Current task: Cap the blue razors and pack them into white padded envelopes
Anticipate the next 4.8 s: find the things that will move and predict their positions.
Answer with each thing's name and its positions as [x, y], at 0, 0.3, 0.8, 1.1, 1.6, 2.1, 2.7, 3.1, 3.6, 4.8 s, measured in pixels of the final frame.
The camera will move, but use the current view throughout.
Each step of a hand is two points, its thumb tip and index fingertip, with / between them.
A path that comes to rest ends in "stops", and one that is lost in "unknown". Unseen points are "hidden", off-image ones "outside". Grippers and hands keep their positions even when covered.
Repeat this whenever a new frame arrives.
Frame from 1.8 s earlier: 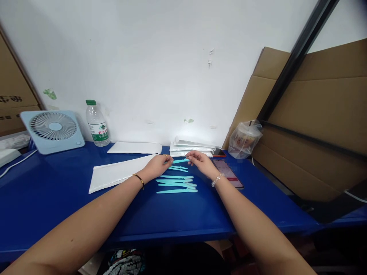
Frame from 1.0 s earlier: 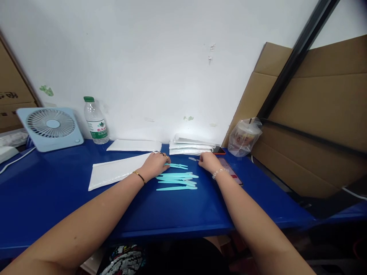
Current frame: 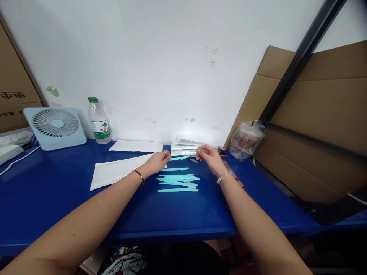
white padded envelope: [120, 170] [120, 170] [120, 170] [120, 170] [120, 170] [120, 170] [120, 170] [120, 170] [120, 170] [132, 170]
bunch of blue razors: [178, 182] [178, 182] [178, 182] [178, 182] [178, 182] [178, 182] [178, 182] [183, 180] [180, 176] [182, 168]
blue razor: [179, 158] [179, 158] [181, 162] [180, 172] hidden hidden hidden hidden hidden hidden
clear plastic razor cap: [196, 155] [194, 156] [190, 159] hidden hidden hidden hidden hidden hidden hidden
left hand: [172, 156]/[170, 161] [172, 157]/[170, 161] [176, 160]/[173, 164] [175, 167]/[173, 168] [172, 167]/[170, 168] [174, 167]/[170, 167] [175, 167]/[172, 167] [179, 187]/[180, 169] [176, 182]/[176, 177] [153, 182]/[163, 153]
right hand: [198, 151]/[198, 151] [196, 154]/[197, 153] [193, 158]/[192, 157] [196, 160]/[195, 159] [199, 161]/[195, 157] [192, 161]/[192, 158] [188, 164]/[189, 162] [188, 170]/[188, 168] [185, 181]/[182, 176] [189, 171]/[192, 170]

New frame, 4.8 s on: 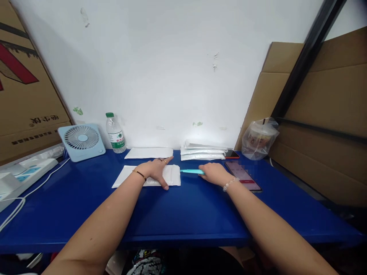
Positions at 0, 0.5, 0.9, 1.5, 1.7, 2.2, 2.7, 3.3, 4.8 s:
white padded envelope: [147, 176] [150, 173] [149, 177] [137, 160] [131, 162] [138, 154] [170, 207] [178, 212] [159, 144]
bunch of blue razors: [193, 172] [197, 172] [191, 172] [176, 144] [162, 135] hidden hidden hidden hidden
left hand: [166, 186]/[173, 158] [172, 178]/[181, 159] [174, 188]/[185, 161] [176, 156]/[169, 126] [171, 149]/[159, 121] [159, 135]/[152, 120] [186, 266]/[182, 247] [180, 242]/[185, 241] [153, 150]/[158, 141]
right hand: [201, 175]/[203, 173] [203, 175]/[205, 173] [192, 175]/[192, 173] [179, 144]/[173, 136] [157, 129]/[162, 128] [169, 130]/[165, 130] [200, 242]/[195, 245] [201, 254]/[196, 245] [197, 151]/[195, 146]

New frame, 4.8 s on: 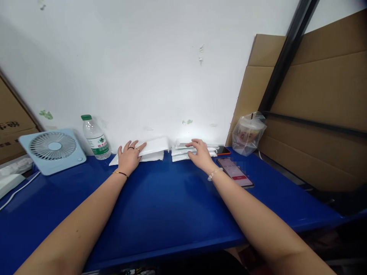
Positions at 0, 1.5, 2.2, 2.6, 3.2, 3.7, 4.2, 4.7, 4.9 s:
white padded envelope: [144, 147] hidden [139, 154] stops
white padded envelope: [190, 144] [176, 159] [168, 148] [161, 151] [143, 157] [114, 157] [114, 184] [101, 189] [101, 189]
left hand: [141, 154]/[145, 143] [148, 158]/[163, 146] [160, 142]/[166, 133] [138, 152]/[150, 136] [121, 156]/[135, 141] [82, 162]/[102, 142] [127, 187]/[131, 167] [181, 180]/[178, 164] [177, 171]/[176, 160]
right hand: [188, 152]/[185, 146] [189, 153]/[183, 149] [182, 158]/[178, 159] [185, 155]/[187, 160] [186, 166]/[190, 170] [180, 171]/[181, 173] unknown

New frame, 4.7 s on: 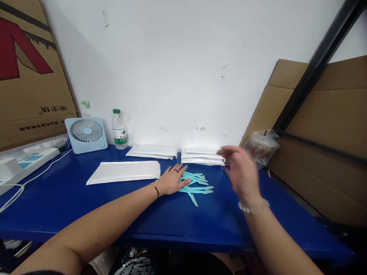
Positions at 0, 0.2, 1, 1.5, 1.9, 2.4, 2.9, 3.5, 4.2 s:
pile of blue razors: [194, 184] [193, 184] [186, 189] stops
left hand: [190, 180]/[188, 166] [187, 170]/[186, 161] [183, 178]/[182, 179] [184, 176]/[182, 176] [177, 172]/[177, 172] [185, 176]/[182, 177] [179, 172]/[179, 168] [182, 172]/[180, 175] [181, 175]/[179, 175]

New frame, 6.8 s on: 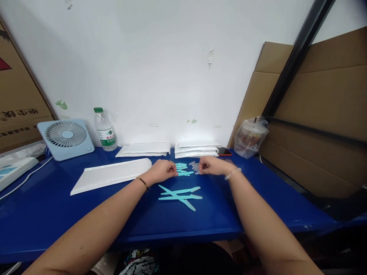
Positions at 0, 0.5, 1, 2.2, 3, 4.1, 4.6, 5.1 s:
blue razor: [179, 198] [179, 198] [179, 198] [179, 198] [184, 171] hidden hidden hidden
blue razor: hidden hidden hidden hidden hidden [175, 159] [178, 145] [179, 165]
clear plastic razor cap: hidden hidden hidden hidden hidden [193, 160] [187, 162] [193, 184]
left hand: [179, 174]/[175, 175] [184, 184]/[178, 183] [178, 175]/[175, 170] [178, 173]/[175, 171] [182, 173]/[177, 177] [176, 165]/[174, 170] [175, 167]/[175, 172] [178, 180]/[178, 177]
right hand: [200, 173]/[201, 173] [197, 188]/[197, 185] [200, 169]/[200, 168] [197, 167]/[197, 166] [194, 175]/[196, 175] [194, 159]/[195, 161] [187, 162]/[186, 165] [204, 171]/[201, 170]

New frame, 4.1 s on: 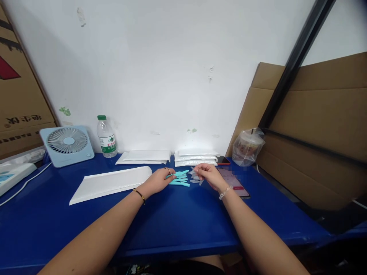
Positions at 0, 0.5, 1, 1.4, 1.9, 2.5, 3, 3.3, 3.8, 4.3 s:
blue razor: [179, 173] [182, 160] [182, 179] [179, 190] stops
blue razor: hidden hidden hidden [178, 183] [179, 181] [183, 182] [185, 191] [181, 190] stops
clear plastic razor cap: [194, 170] [188, 172] [193, 195] stops
clear plastic razor cap: hidden hidden [201, 182] [198, 181] [195, 173] [191, 180] [193, 191] stops
left hand: [177, 175]/[174, 180] [176, 177]/[175, 182] [178, 191]/[178, 187] [173, 182]/[170, 187] [173, 177]/[172, 182] [177, 181]/[175, 186] [179, 186]/[177, 192] [174, 185]/[175, 184] [174, 182]/[171, 185] [178, 181]/[172, 184]
right hand: [195, 170]/[195, 171] [188, 173]/[186, 175] [204, 182]/[201, 181] [201, 183]/[201, 185] [198, 174]/[196, 173] [193, 178]/[192, 182] [193, 179]/[193, 181] [195, 182]/[195, 184] [195, 180]/[195, 179] [196, 175]/[196, 175]

